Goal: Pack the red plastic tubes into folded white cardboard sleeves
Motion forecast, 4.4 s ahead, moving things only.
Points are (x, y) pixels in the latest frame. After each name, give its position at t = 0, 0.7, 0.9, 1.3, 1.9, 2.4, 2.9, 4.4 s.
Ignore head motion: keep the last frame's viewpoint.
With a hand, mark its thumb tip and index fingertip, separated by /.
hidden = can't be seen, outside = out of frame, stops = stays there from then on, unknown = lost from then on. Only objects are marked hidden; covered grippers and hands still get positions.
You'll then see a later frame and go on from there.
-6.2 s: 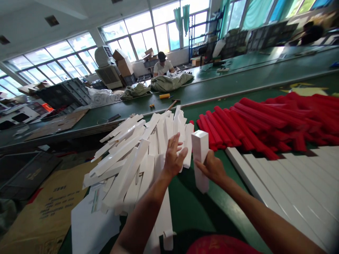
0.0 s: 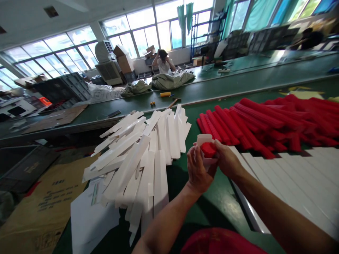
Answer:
white cardboard sleeve: (208, 159) (202, 159) (203, 158) (204, 154) (198, 160) (198, 161) (198, 162) (195, 158)
left hand: (217, 162)/(197, 146) (196, 153)/(198, 143) (199, 145)/(202, 146) (201, 148)/(202, 139) (197, 143)/(200, 133) (196, 142)/(197, 133) (199, 145)/(199, 135) (192, 149)/(197, 141)

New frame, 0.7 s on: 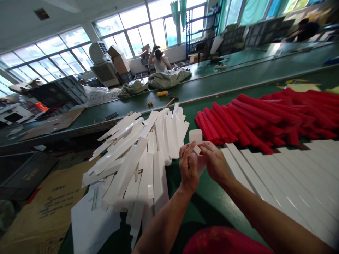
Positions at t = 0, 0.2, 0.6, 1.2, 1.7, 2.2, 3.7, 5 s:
white cardboard sleeve: (199, 159) (201, 159) (203, 153) (198, 160) (197, 159) (198, 161) (193, 157) (186, 157)
left hand: (193, 154)/(195, 143) (196, 146)/(199, 146) (197, 149)/(199, 139) (194, 144)/(197, 134) (193, 142)/(194, 133) (196, 145)/(196, 135) (189, 150)/(194, 142) (190, 148)/(184, 133)
right hand: (202, 145)/(199, 144) (208, 142)/(199, 144) (207, 141)/(201, 141) (188, 153)/(190, 138) (186, 153)/(188, 140) (186, 154)/(186, 145) (203, 155)/(205, 157) (190, 143)/(191, 145)

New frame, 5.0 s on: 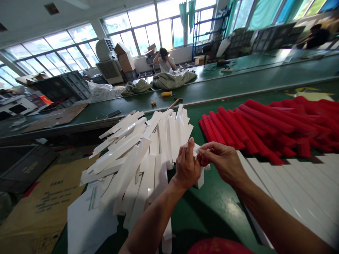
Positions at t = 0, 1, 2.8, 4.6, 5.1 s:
white cardboard sleeve: (198, 168) (198, 163) (251, 186) stops
white cardboard sleeve: hidden hidden (214, 174) (198, 151) (202, 159)
left hand: (198, 155)/(193, 139) (204, 169)/(196, 144) (197, 167)/(201, 177) (213, 157)/(193, 142) (220, 164)/(194, 147)
right hand: (198, 151)/(199, 152) (194, 172)/(198, 158) (219, 185)/(210, 178) unknown

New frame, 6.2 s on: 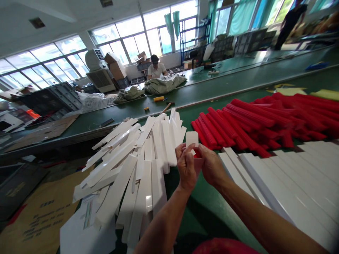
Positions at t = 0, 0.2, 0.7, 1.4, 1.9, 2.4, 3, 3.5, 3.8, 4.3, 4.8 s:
white cardboard sleeve: (194, 161) (193, 163) (192, 167) (193, 170) (191, 168) (191, 166) (186, 166) (184, 166) (183, 167) (182, 168) (183, 161)
left hand: (189, 154)/(195, 146) (190, 152)/(182, 137) (192, 157)/(187, 143) (191, 158)/(195, 146) (187, 157)/(190, 145) (189, 159)/(191, 148) (186, 157)/(187, 146) (185, 156)/(187, 145) (188, 156)/(184, 141) (188, 159)/(181, 143) (182, 163)/(181, 144)
right hand: (199, 144)/(193, 148) (192, 147)/(189, 142) (193, 159)/(189, 144) (183, 165)/(184, 147) (190, 164)/(185, 148) (199, 158)/(199, 162) (198, 164)/(202, 168) (197, 158)/(200, 162) (191, 150)/(191, 153) (183, 153)/(191, 154) (181, 171)/(186, 159)

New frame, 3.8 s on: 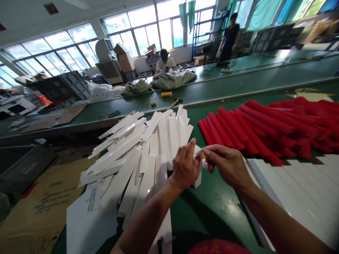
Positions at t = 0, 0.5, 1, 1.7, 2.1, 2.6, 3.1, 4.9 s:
white cardboard sleeve: (197, 168) (196, 168) (192, 160) (238, 200) (240, 202) stops
white and yellow tape dispenser: (204, 158) (204, 158) (204, 158) (204, 158) (204, 158) (204, 157) (206, 162) (262, 179)
left hand: (198, 156)/(196, 139) (198, 159)/(193, 142) (191, 162)/(192, 143) (198, 163)/(194, 155) (200, 169)/(192, 159) (209, 170)/(199, 144) (210, 170)/(197, 147) unknown
right hand: (204, 150)/(202, 153) (194, 152)/(202, 154) (187, 170)/(193, 158) (224, 183)/(234, 177) (254, 177)/(266, 171) (265, 185)/(277, 183) (210, 176)/(213, 162) (223, 165)/(223, 156)

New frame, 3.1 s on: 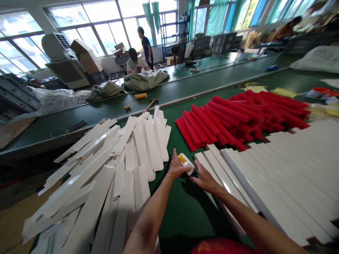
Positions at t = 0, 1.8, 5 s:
white and yellow tape dispenser: (185, 163) (236, 175) (236, 175)
right hand: (191, 176)/(193, 161) (198, 171)/(197, 160) unknown

